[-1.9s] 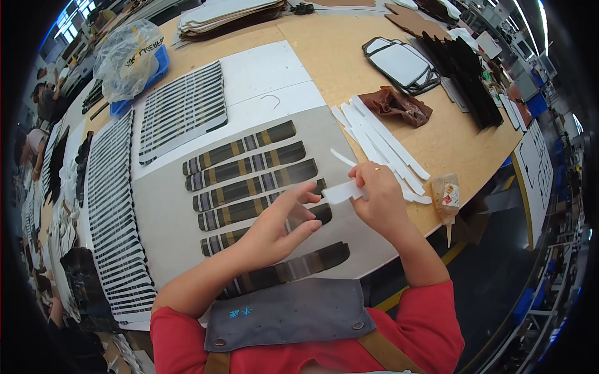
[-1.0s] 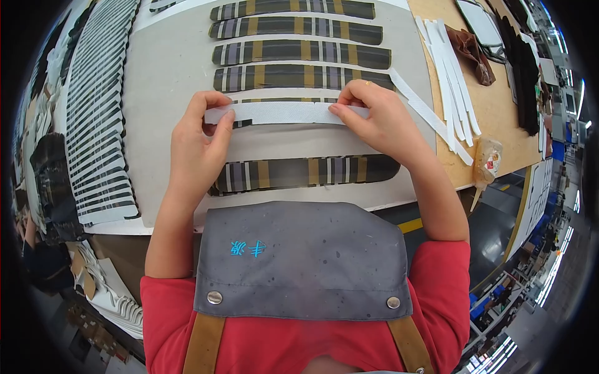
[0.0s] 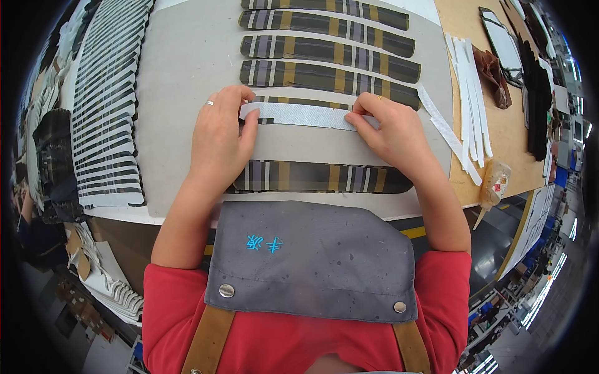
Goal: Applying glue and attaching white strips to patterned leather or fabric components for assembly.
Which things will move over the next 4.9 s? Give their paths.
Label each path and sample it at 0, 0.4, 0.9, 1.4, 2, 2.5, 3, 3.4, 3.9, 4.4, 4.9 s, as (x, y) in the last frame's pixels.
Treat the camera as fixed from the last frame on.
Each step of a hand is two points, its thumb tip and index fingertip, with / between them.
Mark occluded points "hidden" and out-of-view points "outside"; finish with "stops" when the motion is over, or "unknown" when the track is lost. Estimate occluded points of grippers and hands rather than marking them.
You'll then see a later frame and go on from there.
white strip: (304, 116) (313, 116) (327, 118) stops
white strip: (449, 134) (449, 134) (449, 134) (449, 134) (441, 127) (457, 120) (292, 123) (371, 131) (429, 114) (363, 98) (317, 92)
left hand: (253, 114)/(249, 97) (289, 144)/(296, 127) (289, 141)/(295, 124) (259, 128)/(262, 111) (253, 124)/(257, 114) (253, 128)/(262, 116) (246, 138)/(267, 118) (250, 137)/(265, 123) (240, 104)/(247, 80) (288, 91)/(299, 69) (257, 72)/(258, 64)
right hand: (352, 116)/(363, 116) (359, 118)/(372, 112) (408, 128)/(414, 119) (370, 140)/(366, 124) (437, 124)/(443, 112) (457, 122)/(458, 117) (293, 122)/(302, 112) (369, 127)/(379, 123) (436, 111)/(438, 118) (380, 90)/(384, 87) (369, 89)/(377, 92)

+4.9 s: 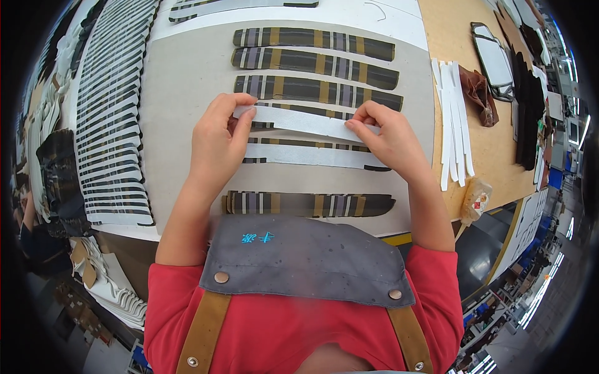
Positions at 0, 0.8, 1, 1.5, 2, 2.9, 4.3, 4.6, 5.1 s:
white strip: (304, 122) (308, 121) (307, 121) (310, 121) (322, 124) (326, 122) stops
left hand: (249, 111)/(249, 103) (255, 114)/(251, 101) (255, 115)/(251, 101) (267, 125)/(271, 105) (290, 151)/(299, 126) (279, 142)/(286, 119) (269, 159)/(271, 128) (276, 158)/(277, 128) (257, 137)/(266, 120)
right hand: (351, 122)/(360, 124) (351, 120)/(360, 122) (351, 121)/(361, 122) (350, 120)/(361, 121) (392, 134)/(399, 127) (343, 146)/(334, 130) (387, 158)/(392, 136) (393, 157)/(397, 136) (447, 126)/(455, 118)

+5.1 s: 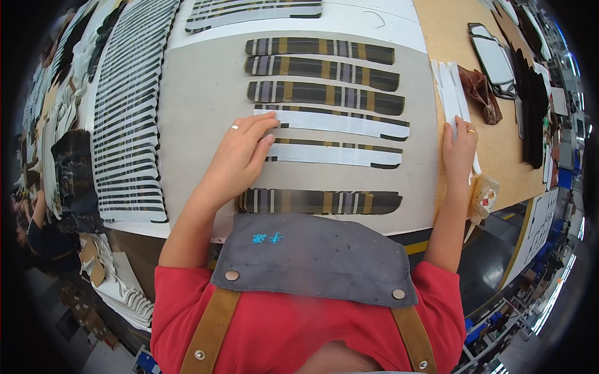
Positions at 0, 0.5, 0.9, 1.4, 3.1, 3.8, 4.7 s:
white strip: (449, 108) (449, 108) (442, 114) (442, 114) (443, 90) (446, 151) (340, 113)
white strip: hidden hidden (429, 112) (431, 113) (519, 227) (451, 96) (451, 96)
translucent white strip: hidden hidden hidden hidden (439, 89) (440, 149) (535, 201)
left hand: (267, 137)/(275, 123) (320, 129)/(330, 113) (419, 133)/(426, 125) (419, 131)/(431, 123) (441, 78)/(429, 81) (440, 186)/(421, 172) (321, 107)/(324, 108)
right hand: (448, 124)/(456, 116) (440, 125)/(443, 123) (440, 119)/(441, 118) (438, 118)/(439, 118) (538, 249)/(538, 240) (440, 156)/(442, 153) (541, 212)/(549, 196)

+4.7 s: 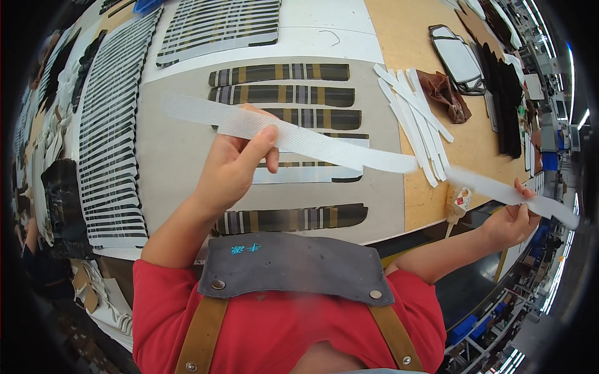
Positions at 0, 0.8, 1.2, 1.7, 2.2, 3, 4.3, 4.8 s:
white strip: (290, 137) (275, 118) (271, 122) (269, 123) (280, 122) (287, 121) stops
white strip: (416, 103) (416, 103) (416, 103) (416, 103) (416, 103) (416, 103) (416, 101) (396, 115)
left hand: (275, 132)/(279, 132) (234, 113)/(233, 106) (228, 119)/(226, 112) (228, 122)/(225, 114) (259, 141)/(263, 122) (269, 152)/(271, 127) (239, 121)/(245, 118) (355, 143)/(359, 135)
right hand: (521, 205)/(528, 186) (318, 116)/(323, 117) (306, 117)/(316, 118) (307, 119)/(316, 119) (305, 119)/(317, 118) (367, 120)/(369, 116) (413, 103)/(415, 96) (390, 119)/(393, 120)

